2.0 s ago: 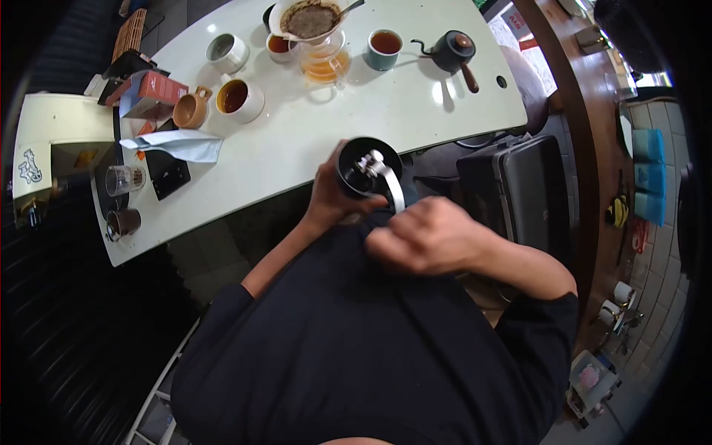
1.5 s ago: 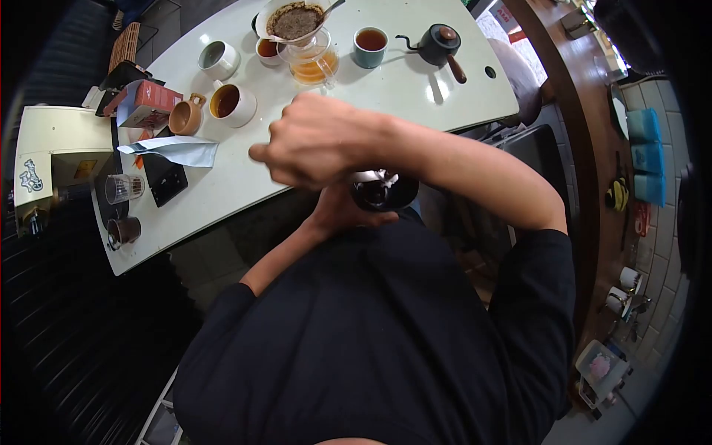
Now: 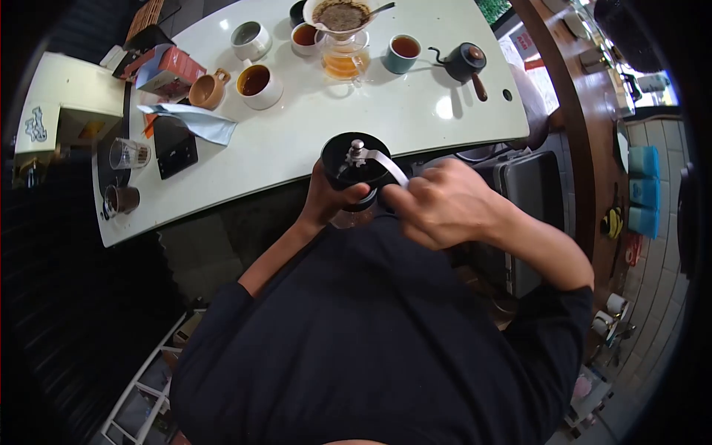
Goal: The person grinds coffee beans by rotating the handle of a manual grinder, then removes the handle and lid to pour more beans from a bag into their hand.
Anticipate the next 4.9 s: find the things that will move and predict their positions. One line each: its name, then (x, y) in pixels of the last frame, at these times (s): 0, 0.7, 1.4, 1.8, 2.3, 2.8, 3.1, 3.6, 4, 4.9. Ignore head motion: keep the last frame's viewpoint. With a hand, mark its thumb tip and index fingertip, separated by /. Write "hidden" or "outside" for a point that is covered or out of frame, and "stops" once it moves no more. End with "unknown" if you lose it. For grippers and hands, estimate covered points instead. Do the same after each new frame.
black manual coffee grinder: (356, 169) (390, 200) (382, 179) (369, 151) (358, 151) (363, 137) (397, 134) (359, 168) (374, 143) (400, 156)
left hand: (377, 193)/(365, 152) (386, 240)/(376, 169) (379, 216)/(381, 157) (375, 189)/(369, 149) (374, 186)/(360, 136) (364, 155)/(374, 135) (399, 172)/(397, 148) (345, 204)/(355, 150) (369, 174)/(380, 152) (390, 193)/(375, 161)
right hand: (408, 217)/(409, 207) (323, 119)/(326, 112) (446, 153)/(450, 150) (431, 132)/(439, 131) (428, 133)/(434, 132) (432, 156)/(432, 143) (360, 213)/(358, 194) (400, 94)/(402, 90) (391, 214)/(395, 197) (329, 242)/(335, 215)

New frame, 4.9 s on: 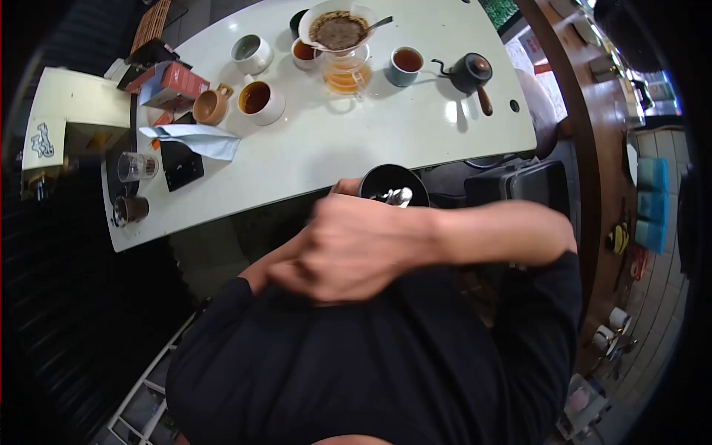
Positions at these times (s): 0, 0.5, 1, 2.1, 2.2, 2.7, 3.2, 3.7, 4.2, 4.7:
black manual coffee grinder: (393, 190) (355, 202) (373, 224) (317, 169) (310, 168) (270, 232) (233, 311) (145, 321) (141, 306) (144, 266)
left hand: (385, 222)/(370, 189) (355, 240)/(361, 194) (349, 268)/(355, 208) (323, 211)/(324, 160) (316, 207)/(318, 154) (288, 269)/(266, 205) (246, 342)/(229, 288) (156, 343)/(144, 308) (146, 326)/(138, 294) (155, 294)/(142, 255)
right hand: (320, 279)/(325, 254) (413, 148)/(413, 143) (301, 147)/(296, 133) (405, 195)/(395, 179) (395, 184)/(386, 170) (359, 131)/(358, 129) (289, 246)/(291, 246) (156, 228)/(152, 225) (145, 222)/(144, 220) (122, 253)/(116, 250)

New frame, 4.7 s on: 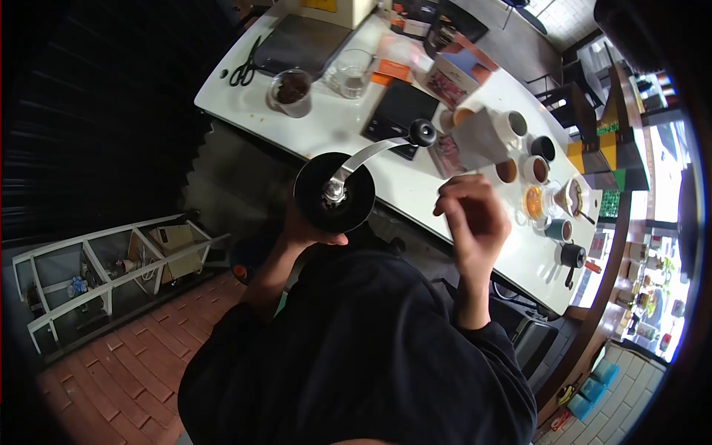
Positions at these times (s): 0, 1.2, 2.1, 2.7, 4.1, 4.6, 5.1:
black manual coffee grinder: (335, 194) (536, 242) (535, 248) (525, 265) (493, 283) (507, 283) (522, 321)
left hand: (338, 242)/(324, 173) (524, 291)/(534, 216) (520, 288)/(514, 218) (514, 291)/(505, 241) (489, 312)/(485, 259) (507, 303)/(497, 260) (503, 347)/(522, 290)
right hand: (438, 202)/(444, 194) (604, 271)/(610, 263) (583, 261)/(586, 262) (530, 318)/(540, 322) (533, 239)/(530, 232) (527, 329)/(536, 324) (503, 290)/(502, 274)

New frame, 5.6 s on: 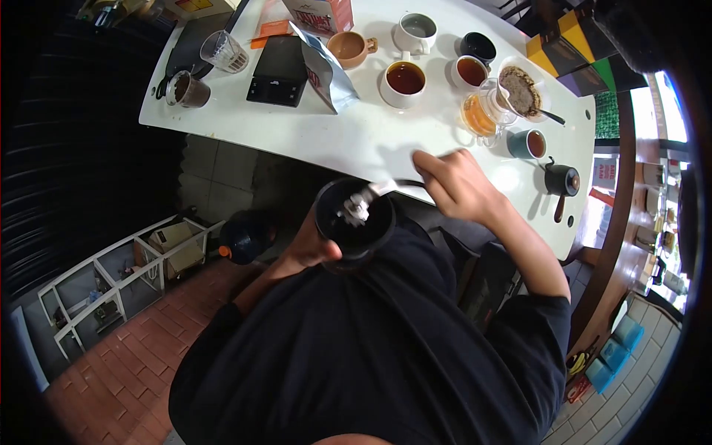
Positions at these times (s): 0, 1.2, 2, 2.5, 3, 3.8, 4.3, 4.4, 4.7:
black manual coffee grinder: (354, 220) (405, 214) (416, 207) (387, 172) (359, 187) (399, 216) (383, 217) (389, 216) (425, 259)
left hand: (329, 246)/(365, 197) (408, 267)/(403, 177) (402, 250)/(399, 182) (398, 211)/(385, 159) (375, 230)/(368, 171) (413, 271)/(400, 189) (379, 246)/(387, 184) (392, 235)/(391, 187) (412, 280)/(413, 218)
right hand: (429, 181)/(424, 170) (313, 174)/(312, 151) (321, 163)/(324, 139) (409, 255)/(430, 257) (428, 142)/(415, 123) (376, 125)/(367, 108) (463, 211)/(464, 200) (439, 275)/(436, 256) (330, 249)/(340, 223)

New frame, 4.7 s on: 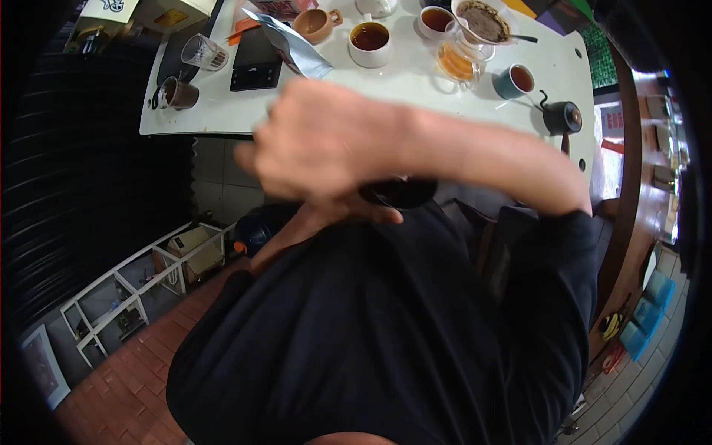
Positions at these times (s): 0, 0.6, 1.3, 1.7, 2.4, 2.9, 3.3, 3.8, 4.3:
black manual coffee grinder: (397, 191) (334, 159) (389, 179) (342, 152) (373, 168) (381, 124) (378, 163) (342, 170) (356, 177)
left hand: (395, 224)/(388, 158) (349, 177)/(341, 143) (395, 206)/(385, 155) (368, 199)/(359, 141) (383, 206)/(365, 135) (389, 160)/(351, 126) (389, 215)/(373, 141) (365, 211)/(336, 140) (375, 226)/(351, 147)
right hand: (277, 179)/(286, 153) (412, 173)/(401, 156) (268, 165)/(276, 150) (369, 87)/(363, 81) (327, 83)/(326, 70) (288, 184)/(282, 160) (303, 81)/(298, 73) (408, 117)/(412, 119) (426, 129)/(431, 133)

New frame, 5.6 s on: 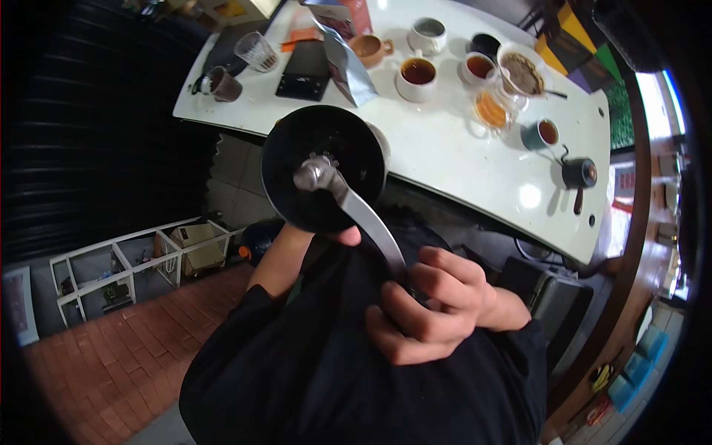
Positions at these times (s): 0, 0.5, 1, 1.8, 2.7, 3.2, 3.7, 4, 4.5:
black manual coffee grinder: (325, 169) (319, 188) (342, 169) (351, 156) (379, 128) (395, 211) (399, 197) (384, 186) (409, 163)
left hand: (350, 216)/(330, 133) (328, 153)/(301, 115) (342, 144)/(305, 104) (358, 141)/(315, 93) (401, 164)/(370, 118) (413, 241)/(405, 177) (386, 232)/(402, 184) (369, 198)/(391, 171) (402, 201)/(392, 176)
right hand: (387, 298)/(378, 312) (388, 316)/(377, 333) (404, 281)/(389, 291) (425, 248)/(423, 237) (342, 254)/(326, 243) (290, 221)/(294, 204) (383, 120)/(381, 118) (451, 168)/(445, 166) (312, 213)/(297, 195)

